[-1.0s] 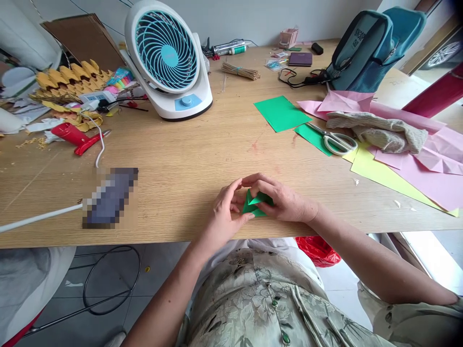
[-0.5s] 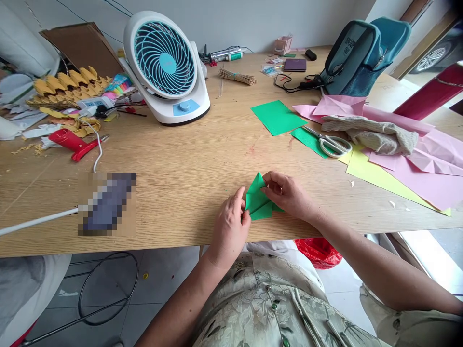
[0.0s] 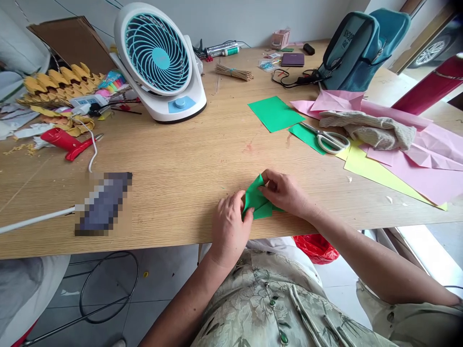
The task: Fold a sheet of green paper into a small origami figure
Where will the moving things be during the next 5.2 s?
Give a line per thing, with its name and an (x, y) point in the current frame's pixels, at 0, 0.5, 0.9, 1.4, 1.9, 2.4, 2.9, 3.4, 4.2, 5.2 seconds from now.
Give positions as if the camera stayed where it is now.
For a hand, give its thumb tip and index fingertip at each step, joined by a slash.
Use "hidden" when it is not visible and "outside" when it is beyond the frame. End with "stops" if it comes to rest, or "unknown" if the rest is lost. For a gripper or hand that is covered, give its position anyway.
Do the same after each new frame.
folded green origami paper: (258, 200) (262, 204) (265, 198) (267, 200) (267, 202) (262, 199) (262, 203) (265, 204) (262, 202) (266, 206)
left hand: (247, 208)/(247, 196) (247, 207)/(250, 200) (246, 207)/(253, 200) (247, 208)/(260, 199) (251, 208)/(261, 201) (249, 209)/(252, 203) (240, 213)/(244, 214) (248, 216)/(257, 206) stops
right hand: (262, 190)/(264, 189) (260, 198)/(259, 193) (261, 193)/(265, 192) (269, 189)/(273, 188) (262, 195)/(261, 176) (264, 193)/(262, 184) (272, 192)/(265, 187) (275, 194)/(265, 191) (262, 192)/(273, 196) (264, 192)/(265, 190)

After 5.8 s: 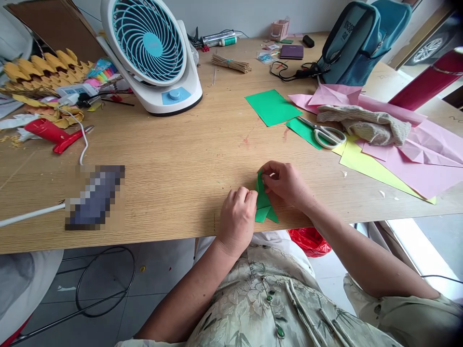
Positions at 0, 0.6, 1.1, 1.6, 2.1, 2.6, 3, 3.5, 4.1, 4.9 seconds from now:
folded green origami paper: (263, 202) (264, 204) (263, 204) (266, 202) (265, 201) (264, 201) (249, 186) (251, 183) (251, 185) (258, 188)
left hand: (248, 199)/(256, 200) (251, 201)/(256, 197) (251, 201)/(256, 200) (255, 210)/(261, 203) (263, 214)/(259, 199) (250, 201)/(249, 188) (245, 182)/(243, 182) (241, 179)/(239, 169) (243, 182)/(235, 188) (236, 191)/(243, 192)
right hand: (265, 178)/(259, 177) (256, 181)/(253, 175) (262, 178)/(256, 179) (261, 174)/(258, 176) (259, 182)/(254, 184) (258, 190)/(255, 185) (260, 169)/(260, 157) (243, 190)/(255, 193) (244, 190)/(249, 187) (249, 197)/(251, 189)

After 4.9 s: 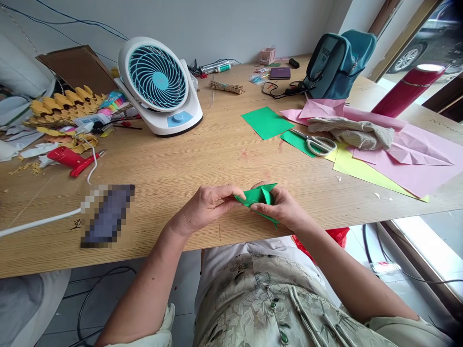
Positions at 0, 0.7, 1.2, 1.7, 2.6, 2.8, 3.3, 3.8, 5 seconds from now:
folded green origami paper: (258, 198) (258, 204) (259, 201) (257, 195) (254, 202) (255, 203) (255, 202) (250, 202) (256, 206)
left hand: (238, 201)/(245, 202) (250, 203)/(251, 204) (251, 194)/(249, 196) (251, 196)/(249, 196) (246, 196)/(240, 197) (247, 197)/(241, 196) (247, 197)/(241, 197) (243, 201)/(240, 201) (247, 203)/(241, 207)
right hand: (251, 206)/(252, 199) (254, 193)/(246, 201) (257, 188)/(248, 192) (252, 198)/(251, 189) (263, 222)/(256, 223) (264, 226)/(251, 221) (264, 236)/(250, 226) (266, 234)/(259, 222) (285, 234)/(275, 230)

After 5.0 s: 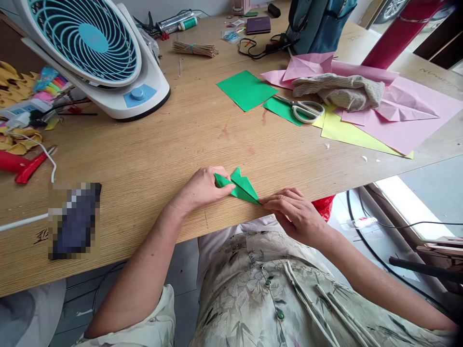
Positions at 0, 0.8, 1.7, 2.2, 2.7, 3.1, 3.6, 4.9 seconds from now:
folded green origami paper: (241, 187) (240, 186) (237, 185) (233, 181) (237, 181) (240, 184) (243, 187) (248, 186)
left hand: (231, 186)/(225, 191) (235, 191)/(223, 181) (234, 191)/(225, 187) (225, 185)/(216, 191) (230, 187)/(233, 191) (227, 185)/(238, 192) (231, 189)/(244, 179) (257, 228)/(247, 185)
right hand: (274, 212)/(262, 210) (269, 214)/(250, 206) (263, 213)/(251, 214) (244, 202)/(230, 196) (245, 203)/(233, 198) (250, 203)/(243, 203) (263, 212)/(251, 212) (270, 203)/(252, 199)

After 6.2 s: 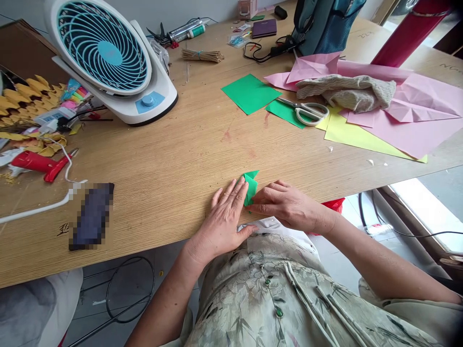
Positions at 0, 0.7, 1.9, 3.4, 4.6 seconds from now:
folded green origami paper: (250, 188) (248, 185) (249, 186) (252, 187) (243, 197)
left hand: (255, 224)/(251, 183) (243, 223)/(247, 201) (254, 203)/(245, 173) (263, 221)/(253, 184) (232, 191)/(244, 196)
right hand: (266, 211)/(244, 211) (265, 213)/(247, 213) (259, 225)/(243, 212) (261, 229)/(247, 221) (253, 192)/(254, 193)

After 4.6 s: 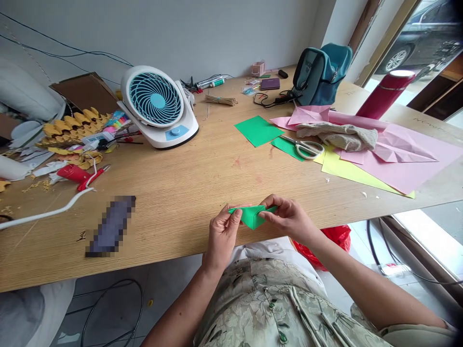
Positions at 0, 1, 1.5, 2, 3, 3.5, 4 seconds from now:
folded green origami paper: (251, 216) (246, 188) (240, 168) (237, 168) (237, 164) (234, 174) (231, 171)
left hand: (243, 209)/(252, 215) (255, 200)/(249, 202) (245, 169)/(243, 172) (243, 181)/(243, 186) (239, 172)/(237, 172) (235, 172)/(236, 176) (234, 167)/(237, 172)
right hand: (260, 212)/(261, 213) (245, 180)/(250, 182) (239, 170)/(249, 175) (237, 162)/(248, 171) (233, 168)/(244, 172) (236, 164)/(240, 172) (240, 171)/(237, 166)

